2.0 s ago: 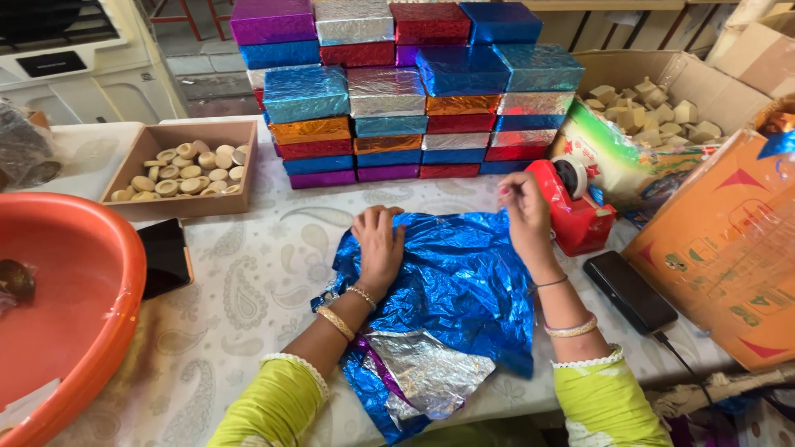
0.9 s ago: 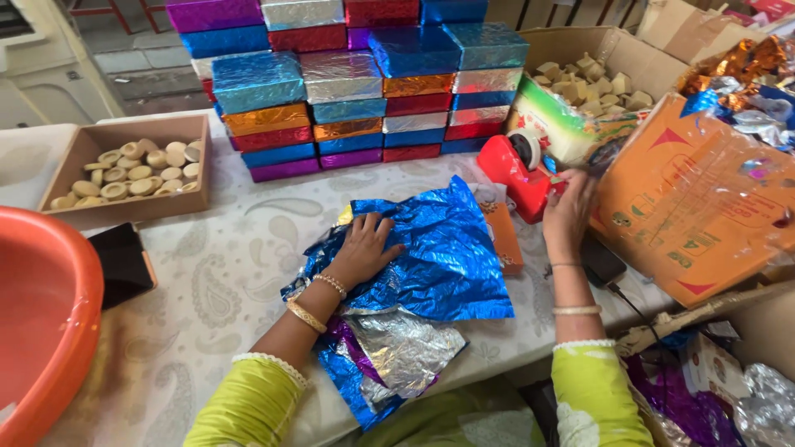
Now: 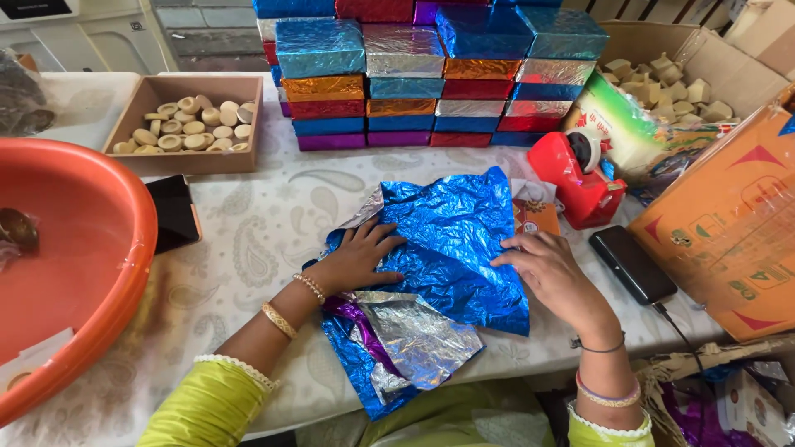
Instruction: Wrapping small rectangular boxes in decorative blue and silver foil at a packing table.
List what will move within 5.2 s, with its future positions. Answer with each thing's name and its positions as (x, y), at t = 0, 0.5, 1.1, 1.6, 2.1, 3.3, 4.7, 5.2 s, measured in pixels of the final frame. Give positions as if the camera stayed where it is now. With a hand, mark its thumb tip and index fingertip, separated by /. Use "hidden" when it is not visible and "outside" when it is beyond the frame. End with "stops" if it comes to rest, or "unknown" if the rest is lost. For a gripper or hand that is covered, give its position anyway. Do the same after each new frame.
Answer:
bunch of blue, silver and purple foil sheets: (425, 279) (419, 285) (424, 279) (435, 299) (442, 286) (405, 238) (402, 249) (399, 240)
left hand: (401, 281)/(403, 240) (397, 289)/(395, 246) (382, 317)/(383, 272) (381, 348)/(419, 342) (380, 347)/(407, 335) (363, 266)/(353, 264) (343, 272)/(348, 241) (361, 270)/(371, 260)
right hand: (515, 277)/(496, 266) (444, 343)/(434, 304) (437, 315)/(433, 298) (450, 311)/(452, 277) (436, 279)/(434, 263) (427, 240)/(423, 193) (410, 250)/(409, 260) (400, 243)/(402, 192)

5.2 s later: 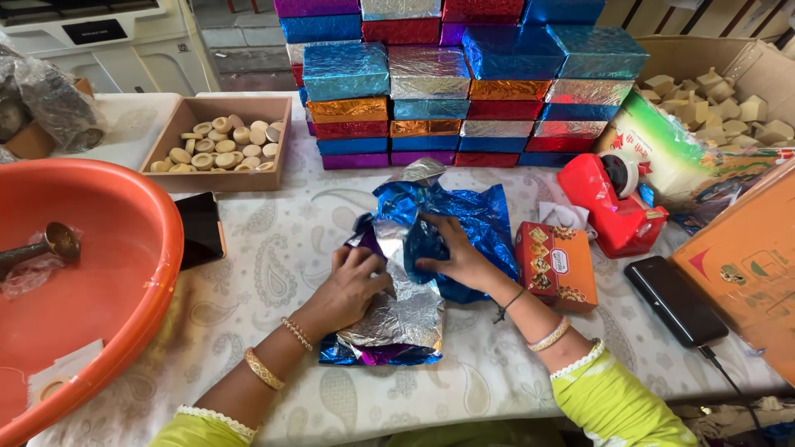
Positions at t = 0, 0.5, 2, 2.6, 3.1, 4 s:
bunch of blue, silver and purple foil sheets: (416, 267) (415, 266) (413, 285) (420, 283) (422, 284) (420, 290)
left hand: (376, 296)/(386, 286) (369, 300)/(379, 274) (363, 296)/(378, 261) (365, 264)/(370, 238) (417, 294)/(400, 264) (412, 249)/(401, 206)
right hand: (417, 270)/(421, 217) (416, 269)/(416, 258) (401, 298)/(403, 281) (401, 328)/(377, 272) (408, 333)/(385, 301) (420, 366)/(380, 309)

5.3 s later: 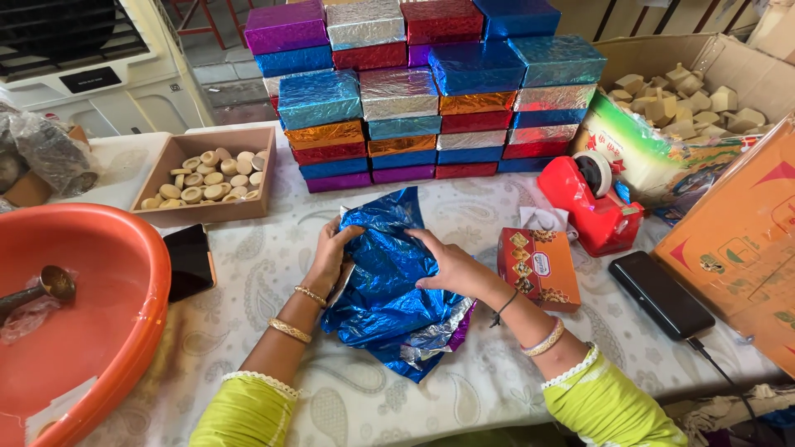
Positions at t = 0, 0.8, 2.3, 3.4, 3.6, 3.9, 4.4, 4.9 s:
bunch of blue, silver and purple foil sheets: (395, 283) (397, 296) (411, 275) (408, 273) (410, 274) (413, 277) stops
left hand: (361, 230)/(366, 221) (382, 244)/(381, 217) (350, 249)/(350, 243) (363, 266)/(364, 230) (366, 269)/(368, 232) (367, 267)/(370, 230) (362, 258)/(355, 226) (364, 259)/(364, 225)
right hand: (415, 290)/(408, 229) (426, 291)/(414, 255) (460, 226)/(462, 213) (471, 230)/(472, 221) (481, 238)/(480, 231) (487, 209)/(485, 202) (462, 245)/(464, 229) (489, 204)/(490, 187)

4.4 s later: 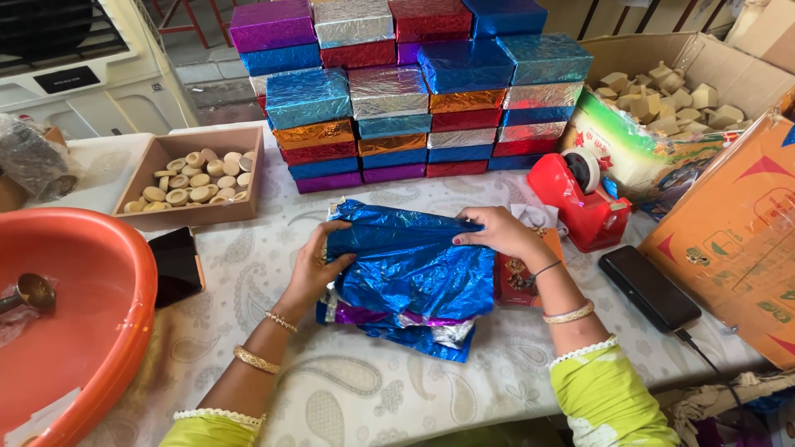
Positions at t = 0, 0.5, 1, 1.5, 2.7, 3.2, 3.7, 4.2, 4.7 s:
bunch of blue, silver and purple foil sheets: (407, 276) (410, 277) (417, 282) (423, 296) (416, 233) (416, 235) (382, 213) (378, 195) (403, 245)
left hand: (354, 257)/(347, 225) (356, 258)/(356, 224) (354, 250)/(347, 222) (437, 274)/(448, 233) (374, 238)/(373, 210) (397, 249)/(387, 221) (374, 229)/(353, 205) (361, 225)/(333, 201) (354, 254)/(289, 174)
right hand: (454, 243)/(456, 227) (480, 202)/(481, 185) (440, 265)/(433, 238) (435, 264)/(435, 246) (445, 229)/(447, 210) (445, 233)/(439, 210) (438, 245)/(446, 199) (426, 235)/(430, 210) (461, 235)/(461, 203)

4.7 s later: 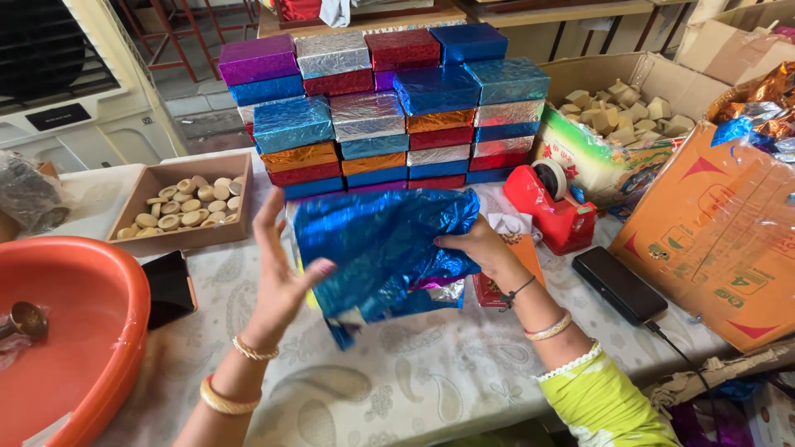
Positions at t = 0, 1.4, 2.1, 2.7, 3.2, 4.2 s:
bunch of blue, silver and purple foil sheets: (383, 255) (423, 355) (399, 315) (408, 354) (398, 321) (399, 317)
left hand: (332, 261)/(269, 190) (344, 371)/(367, 357) (317, 336)/(331, 321) (336, 389)/(354, 369) (331, 342)/(322, 323) (377, 353)/(402, 321)
right hand: (436, 242)/(435, 212) (486, 332)/(484, 347) (471, 304)/(467, 282) (489, 344)/(472, 337) (469, 323)/(478, 301) (459, 337)/(461, 295)

